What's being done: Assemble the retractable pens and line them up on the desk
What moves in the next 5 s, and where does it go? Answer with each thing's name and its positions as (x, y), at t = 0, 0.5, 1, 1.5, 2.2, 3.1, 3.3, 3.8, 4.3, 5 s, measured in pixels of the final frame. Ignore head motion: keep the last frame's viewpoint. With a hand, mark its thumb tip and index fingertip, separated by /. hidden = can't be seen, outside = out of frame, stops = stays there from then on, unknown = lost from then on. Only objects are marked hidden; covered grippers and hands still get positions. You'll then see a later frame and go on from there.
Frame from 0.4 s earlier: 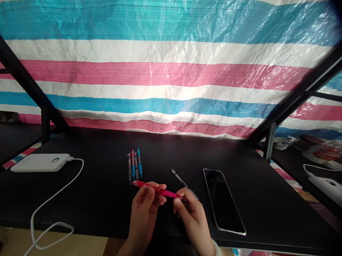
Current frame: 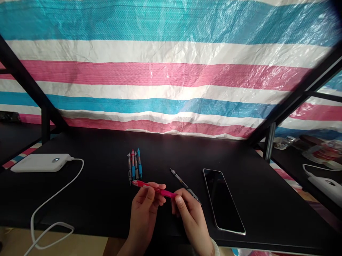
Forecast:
left hand: (154, 187)/(157, 187) (155, 188)/(160, 188) (154, 188)/(158, 188) (154, 187)/(157, 187) (154, 190)/(157, 192) (151, 185)/(144, 175) (154, 185)/(140, 172) stops
right hand: (175, 194)/(173, 206) (178, 193)/(176, 214) (173, 195)/(174, 208) (174, 195)/(174, 206) (173, 199)/(180, 218) (176, 196)/(177, 219) (180, 194)/(177, 218) (182, 194)/(177, 216) (184, 193)/(178, 216) (187, 192)/(180, 215)

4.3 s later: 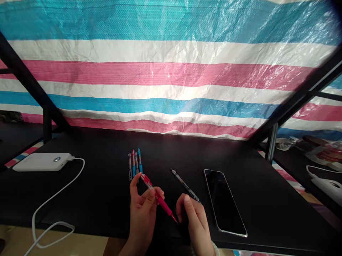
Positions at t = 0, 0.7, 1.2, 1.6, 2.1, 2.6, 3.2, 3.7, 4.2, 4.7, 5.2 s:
pink retractable pen: (158, 198) (157, 196) (158, 196) (158, 196) (158, 194) (156, 170) (152, 165) stops
black pen with gray grip: (186, 186) (186, 186) (186, 186) (186, 186) (186, 186) (185, 186) (184, 186) (167, 185) (158, 196) (157, 197) (155, 193)
left hand: (152, 187)/(141, 173) (152, 186)/(141, 173) (153, 187)/(141, 172) (153, 187)/(141, 173) (156, 187)/(139, 173) (149, 189)/(138, 176) (151, 191)/(148, 187) (162, 192)/(164, 183) (156, 191)/(162, 195) (155, 191)/(163, 187) (156, 188)/(161, 189)
right hand: (184, 194)/(178, 216) (188, 193)/(180, 215) (186, 193)/(180, 216) (185, 194)/(181, 210) (171, 212)/(167, 207) (164, 179)/(161, 182) (191, 196)/(192, 194) (180, 194)/(177, 193) (179, 196)/(165, 214) (165, 206)/(163, 224) (168, 204)/(167, 218)

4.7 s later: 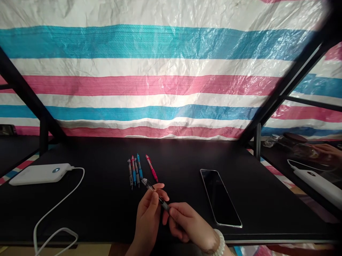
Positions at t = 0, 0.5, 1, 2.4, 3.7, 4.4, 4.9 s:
black pen with gray grip: (158, 197) (157, 194) (153, 191) (163, 193) (160, 191) (161, 193) (162, 194)
left hand: (157, 191)/(164, 188) (157, 189)/(161, 190) (155, 186)/(155, 187) (164, 191)/(168, 190) (163, 189)/(162, 190) (164, 193)/(162, 192) (165, 192)/(163, 192)
right hand: (167, 205)/(166, 223) (169, 204)/(169, 217) (172, 200)/(166, 204) (173, 207)/(181, 212) (173, 195)/(165, 198) (181, 187)/(183, 207) (182, 193)/(178, 212)

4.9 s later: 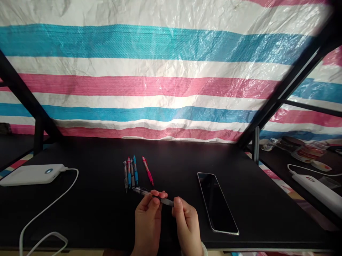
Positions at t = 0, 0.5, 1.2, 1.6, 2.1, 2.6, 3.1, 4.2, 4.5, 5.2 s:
black pen with gray grip: (156, 198) (161, 207) (158, 199) (154, 195) stops
left hand: (160, 196)/(157, 195) (167, 207)/(167, 211) (155, 195)/(156, 195) (155, 194)/(155, 194) (155, 194)/(156, 193) (154, 195)/(155, 193) (153, 195)/(154, 193) (152, 194)/(153, 192) (151, 194)/(153, 193) (152, 194)/(151, 198)
right hand: (176, 197)/(173, 217) (180, 190)/(184, 217) (170, 198)/(179, 211) (175, 192)/(177, 210) (178, 191)/(175, 198) (178, 192)/(174, 195) (178, 193)/(175, 192) (176, 194)/(174, 197) (176, 194)/(175, 200) (182, 193)/(182, 198)

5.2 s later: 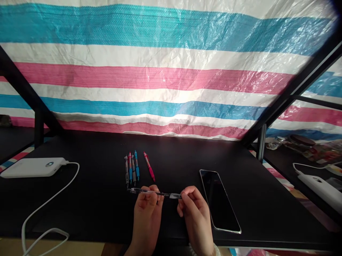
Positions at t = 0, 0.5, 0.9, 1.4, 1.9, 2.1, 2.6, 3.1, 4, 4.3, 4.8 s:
left hand: (154, 191)/(152, 195) (151, 190)/(151, 191) (150, 190)/(149, 191) (151, 191)/(149, 188) (150, 190)/(149, 191) (150, 190)/(149, 191) (155, 193)/(153, 192) (154, 192)/(153, 190) stops
right hand: (184, 191)/(184, 196) (181, 192)/(180, 196) (187, 192)/(187, 194) (197, 192)/(197, 193) (193, 192)/(193, 194) (194, 191)/(193, 194) (188, 194)/(188, 197) (181, 196)/(182, 195) (177, 198)/(178, 195) (176, 197)/(177, 194) (177, 190)/(177, 210)

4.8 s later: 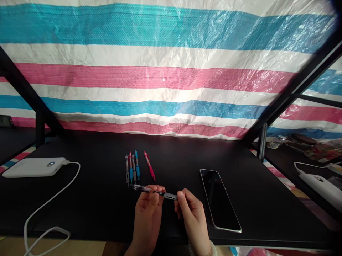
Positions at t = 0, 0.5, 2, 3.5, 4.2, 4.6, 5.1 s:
black pen with gray grip: (158, 193) (156, 191) (156, 195) (154, 194) (155, 198) (156, 194) (162, 207)
left hand: (156, 192)/(155, 189) (155, 191)/(152, 188) (154, 194)/(153, 193) (153, 192)/(152, 191) (156, 196)/(155, 200) (150, 190)/(153, 186) (161, 197)/(151, 173)
right hand: (178, 190)/(178, 209) (174, 195)/(176, 188) (174, 194)/(174, 211) (171, 194)/(170, 208) (174, 192)/(179, 212) (177, 193)/(171, 214) (181, 190)/(172, 204)

